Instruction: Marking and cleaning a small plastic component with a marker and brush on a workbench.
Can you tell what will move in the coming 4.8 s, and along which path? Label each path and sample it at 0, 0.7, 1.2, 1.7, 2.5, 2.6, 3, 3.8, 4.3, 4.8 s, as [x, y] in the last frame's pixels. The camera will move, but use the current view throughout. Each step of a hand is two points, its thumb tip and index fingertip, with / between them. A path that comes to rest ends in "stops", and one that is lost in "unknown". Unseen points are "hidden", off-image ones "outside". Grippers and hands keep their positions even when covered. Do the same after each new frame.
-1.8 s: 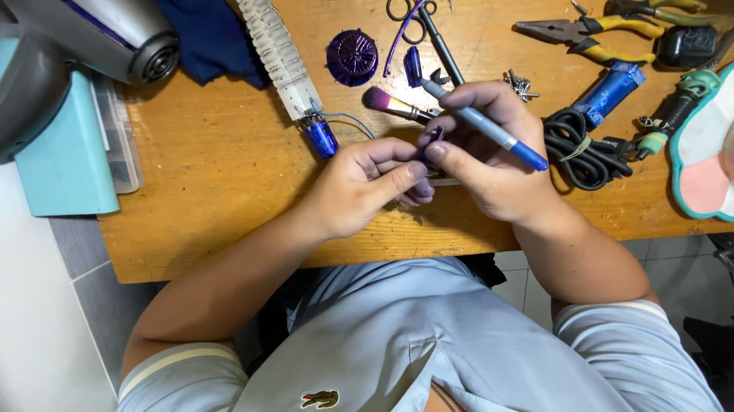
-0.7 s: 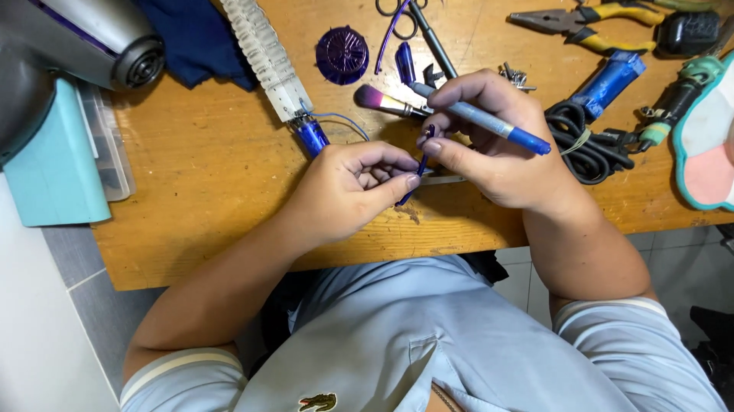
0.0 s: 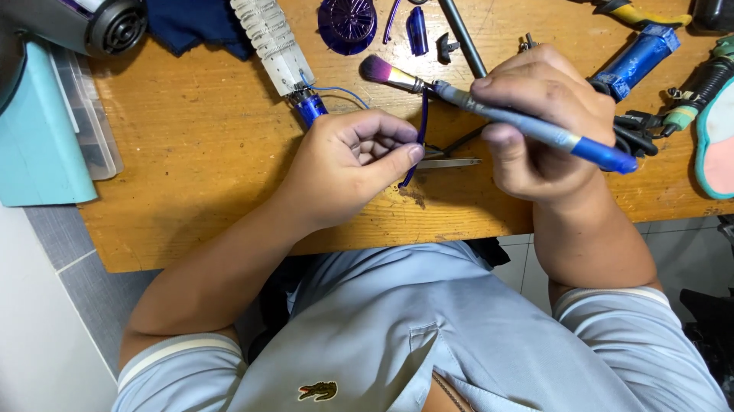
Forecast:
blue and gray marker pen: [528, 125] [518, 134] [520, 141] [519, 145] [519, 151] [518, 151] [516, 148] [518, 158] [519, 162] [519, 164]
thin curved dark purple plastic strip: [422, 137] [419, 139] [417, 137] [417, 135] [416, 130] [416, 130] [417, 130] [416, 128] stops
left hand: [418, 153]/[417, 144] [416, 152]/[415, 145] [416, 150]/[414, 144] [415, 149]/[413, 141] [412, 145]/[409, 139] [412, 145]/[410, 138] [412, 146]/[409, 138] [412, 144]/[409, 134] stops
right hand: [492, 123]/[479, 93] [480, 135]/[470, 101] [481, 141]/[469, 109] [478, 143]/[466, 110] [475, 151]/[462, 118] [474, 153]/[461, 119] [473, 151]/[462, 116] [471, 160]/[459, 127] stops

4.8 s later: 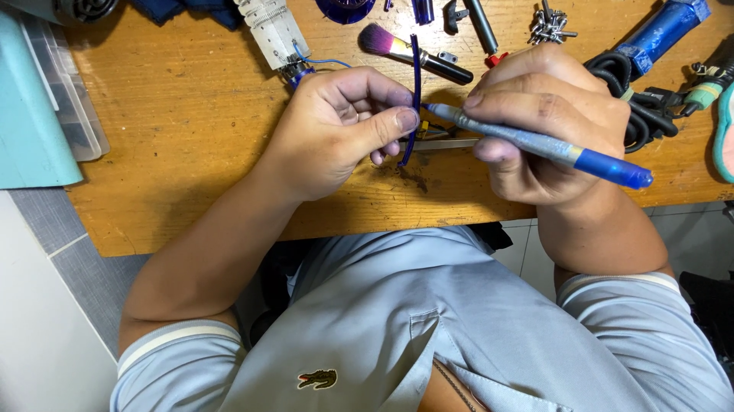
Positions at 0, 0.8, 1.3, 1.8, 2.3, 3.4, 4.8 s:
blue and gray marker pen: [534, 143] [556, 90] [462, 95] [466, 91] [461, 101] [496, 121] [484, 144]
thin curved dark purple plastic strip: [416, 101] [402, 76] [391, 62] [398, 57] [392, 76] [389, 102] [384, 97]
left hand: [414, 117]/[410, 106] [401, 93]/[397, 82] [391, 72]/[389, 63] [379, 66]/[375, 45] [351, 38]/[345, 32] [362, 52]/[363, 53] [358, 53]/[359, 57]
right hand: [482, 143]/[469, 108] [515, 95]/[508, 61] [406, 128]/[433, 74] [409, 124]/[437, 72] [409, 142]/[437, 97] [465, 129]/[446, 94] [447, 152]/[431, 121]

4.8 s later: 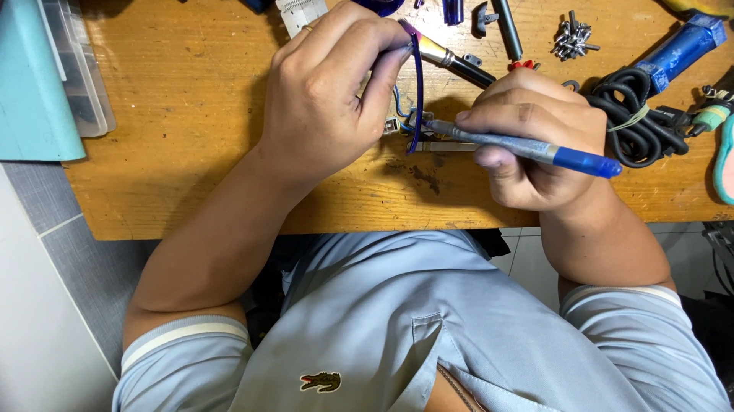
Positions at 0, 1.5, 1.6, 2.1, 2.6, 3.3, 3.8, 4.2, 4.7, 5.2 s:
blue and gray marker pen: [518, 147] [514, 150] [515, 155] [504, 170] [501, 176] [489, 171] [510, 169] [493, 170] [496, 165] [496, 162]
left hand: [398, 43]/[400, 48] [390, 36]/[390, 44] [390, 34]/[390, 41] [386, 30]/[387, 34] [384, 31]/[386, 32] [386, 36]/[388, 42] [387, 38]/[385, 43] [388, 39]/[389, 44] [388, 42]/[387, 49] [389, 47]/[386, 56]
right hand: [482, 151]/[463, 120] [478, 157]/[461, 121] [478, 160]/[459, 125] [468, 174]/[451, 140] [465, 182]/[447, 147] [454, 177]/[443, 140] [470, 174]/[455, 138] [456, 176]/[443, 139] [457, 171]/[445, 134] [458, 169]/[446, 130]

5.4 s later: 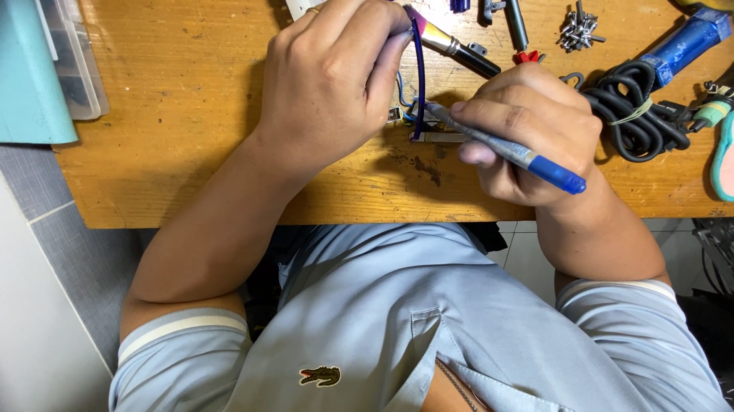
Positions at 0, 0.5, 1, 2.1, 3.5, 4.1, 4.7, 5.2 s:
blue and gray marker pen: [503, 147] [512, 137] [513, 140] [520, 127] [538, 110] [569, 69] [576, 64] [568, 63]
thin curved dark purple plastic strip: [421, 78] [428, 92] [430, 99] [433, 110] [439, 115] [396, 115] [390, 87] [399, 98]
left hand: [397, 30]/[398, 36] [408, 45]/[403, 52] [412, 53]/[407, 60] [423, 64]/[415, 68] [427, 71]/[420, 71] [432, 86]/[440, 83] [434, 86]/[431, 79] [438, 85]/[431, 77]
right hand: [466, 153]/[454, 113] [475, 144]/[461, 102] [474, 142]/[461, 104] [483, 134]/[472, 89] [512, 113]/[502, 65] [506, 72]/[551, 44] [523, 71]/[558, 33] [517, 72]/[548, 31]

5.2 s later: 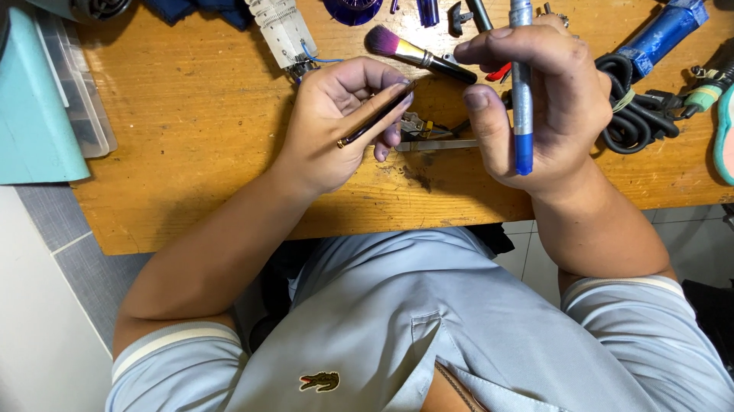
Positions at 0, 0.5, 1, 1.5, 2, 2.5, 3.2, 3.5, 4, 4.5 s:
blue and gray marker pen: [522, 73] [492, 79] [483, 108] [516, 59] [556, 119] [544, 136] [544, 49] [537, 49] [632, 50] [546, 147]
thin curved dark purple plastic strip: [377, 116] [399, 132] [415, 135] [460, 79] [437, 53] [430, 54] [444, 67] [457, 74] [446, 69] [432, 62]
left hand: [412, 100]/[406, 93] [419, 112]/[418, 115] [429, 154]/[426, 147] [423, 132]/[426, 132] [400, 104]/[410, 105] [406, 97]/[405, 105] [422, 115]/[417, 120] [435, 129]/[425, 133] [421, 116]/[421, 124] [414, 102]/[411, 110]
right hand: [476, 85]/[499, 46] [434, 135]/[472, 50] [429, 148]/[458, 92] [456, 90]/[491, 29] [525, 117]/[506, 85] [495, 140]/[478, 107] [482, 67]/[508, 23] [459, 78]/[493, 34] [567, 37]/[550, 31] [490, 145]/[478, 117]

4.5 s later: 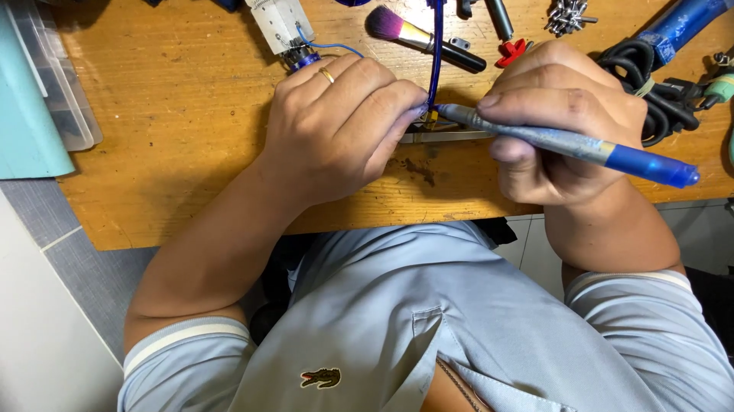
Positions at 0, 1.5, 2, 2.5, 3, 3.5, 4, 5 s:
blue and gray marker pen: [563, 143] [570, 139] [554, 145] [553, 144] [550, 140] [556, 139] [604, 133] [577, 125]
thin curved dark purple plastic strip: [438, 46] [445, 38] [448, 31] [447, 32] [446, 33] [452, 39] [458, 47] [468, 57]
left hand: [418, 91]/[414, 99] [418, 92]/[416, 104] [414, 92]/[414, 104] [417, 93]/[413, 107] [414, 93]/[413, 108] [416, 99]/[419, 111] [417, 106]/[418, 114] [422, 109]/[419, 120]
right hand: [501, 140]/[488, 108] [504, 134]/[495, 102] [492, 144]/[482, 106] [491, 141]/[481, 107] [490, 133]/[483, 100] [494, 133]/[486, 100] [538, 123]/[526, 89] [512, 116]/[504, 85]

